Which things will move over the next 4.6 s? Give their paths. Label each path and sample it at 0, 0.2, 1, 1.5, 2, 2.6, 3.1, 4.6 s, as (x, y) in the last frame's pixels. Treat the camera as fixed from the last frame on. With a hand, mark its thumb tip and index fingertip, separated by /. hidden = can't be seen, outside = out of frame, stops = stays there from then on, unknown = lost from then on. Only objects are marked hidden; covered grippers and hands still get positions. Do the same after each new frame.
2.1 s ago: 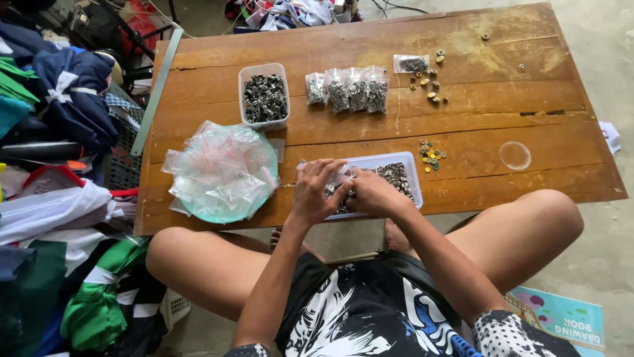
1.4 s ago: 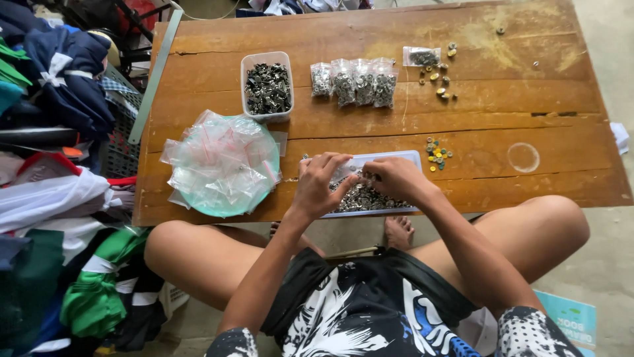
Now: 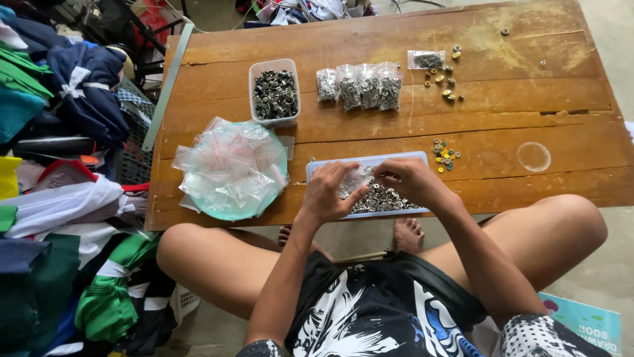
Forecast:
right hand: (377, 182)/(374, 176) (379, 178)/(373, 173) (376, 175)/(370, 165) (386, 183)/(382, 168) (367, 189)/(363, 183) (373, 185)/(370, 177) (374, 185)/(370, 179) (382, 180)/(379, 174)

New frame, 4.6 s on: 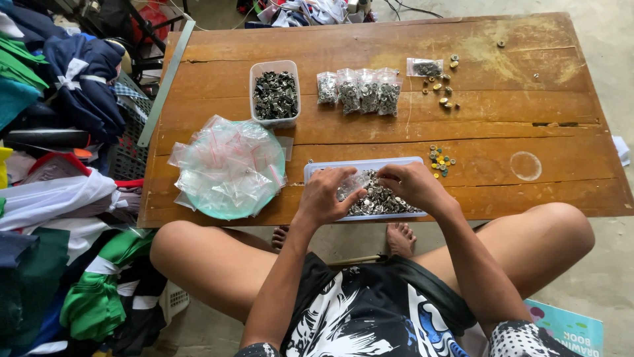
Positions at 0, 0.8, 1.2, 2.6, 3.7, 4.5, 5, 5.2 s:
right hand: (382, 182)/(379, 177) (384, 180)/(378, 176) (382, 180)/(376, 174) (376, 179)/(370, 175) (377, 180)/(372, 173) (379, 179)/(374, 173) (371, 179)/(365, 168) (369, 180)/(364, 172)

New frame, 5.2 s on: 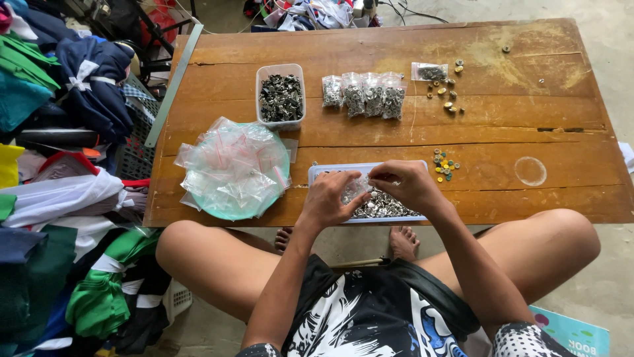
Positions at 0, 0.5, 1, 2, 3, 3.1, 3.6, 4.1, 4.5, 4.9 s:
right hand: (374, 183)/(369, 175) (373, 185)/(366, 175) (384, 181)/(378, 173) (380, 190)/(377, 188) (375, 183)/(368, 178) (377, 184)/(369, 177) (380, 180)/(372, 175) (370, 198)/(366, 193) (377, 189)/(371, 187) (378, 189)/(374, 188)

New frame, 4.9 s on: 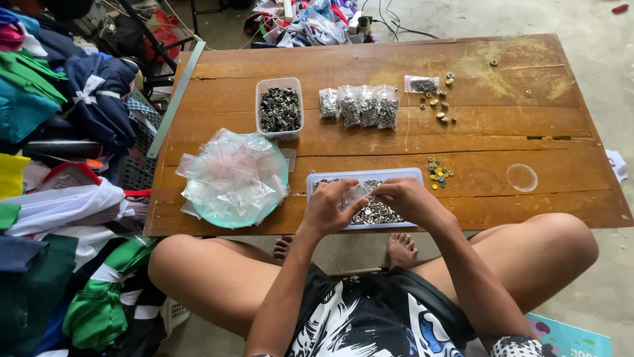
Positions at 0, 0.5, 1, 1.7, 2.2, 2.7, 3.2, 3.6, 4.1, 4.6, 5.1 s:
right hand: (376, 198)/(372, 198) (380, 188)/(373, 185) (373, 188)/(364, 187) (371, 189)/(364, 190) (372, 193)/(366, 192) (370, 192)/(366, 194) (370, 191)/(362, 186) (373, 182)/(363, 178) (359, 200)/(358, 191) (368, 202)/(370, 202) (376, 199)/(374, 193)

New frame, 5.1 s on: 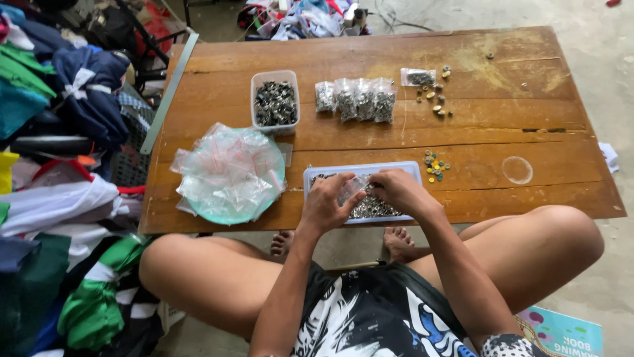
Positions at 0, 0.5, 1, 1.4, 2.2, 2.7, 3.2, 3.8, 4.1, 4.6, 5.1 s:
small clear zip bag: (352, 188) (351, 190) (343, 181) (355, 176) (359, 180) (360, 183) (358, 182) (344, 174) (346, 176) (348, 181) (355, 185)
left hand: (366, 196)/(355, 176) (365, 196)/(355, 177) (362, 183)/(353, 167) (367, 182)/(360, 166) (373, 187)/(370, 171) (377, 190)/(374, 170) (375, 189)/(371, 171) (361, 177)/(357, 165) (364, 180)/(356, 166) (363, 180)/(362, 172) (371, 187)/(365, 175)
right hand: (373, 192)/(371, 187) (376, 190)/(376, 184) (379, 192)/(378, 189) (377, 180)/(371, 171) (385, 165)/(377, 160) (376, 172)/(369, 168) (375, 173)/(369, 169) (376, 199)/(372, 184) (379, 195)/(376, 190) (381, 196)/(381, 191) (383, 188)/(379, 190)

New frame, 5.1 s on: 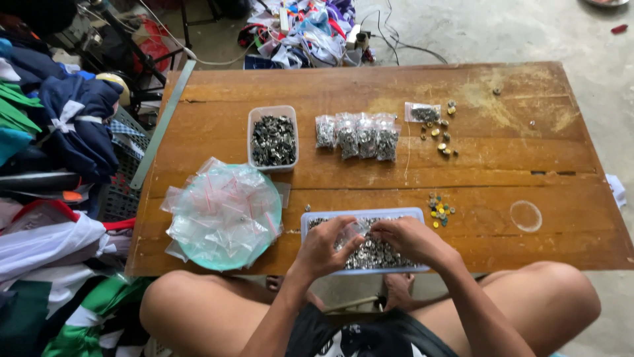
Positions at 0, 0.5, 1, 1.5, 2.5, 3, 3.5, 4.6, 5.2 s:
small clear zip bag: (348, 235) (353, 233) (355, 236) (351, 240) (332, 230) (331, 208) (338, 210) (346, 215) (342, 220)
left hand: (364, 240)/(359, 224) (364, 241)/(358, 222) (365, 244)/(360, 225) (365, 244)/(361, 226) (343, 232)/(339, 223) (346, 207)/(340, 197) (353, 214)/(346, 198) (358, 223)/(353, 205) (359, 226)/(357, 208)
right hand: (377, 235)/(373, 236) (377, 228)/(369, 224) (374, 224)/(364, 219) (361, 232)/(353, 223) (369, 245)/(369, 230) (373, 220)/(370, 219) (377, 217)/(372, 213) (363, 205)/(359, 203) (356, 209)/(358, 205)

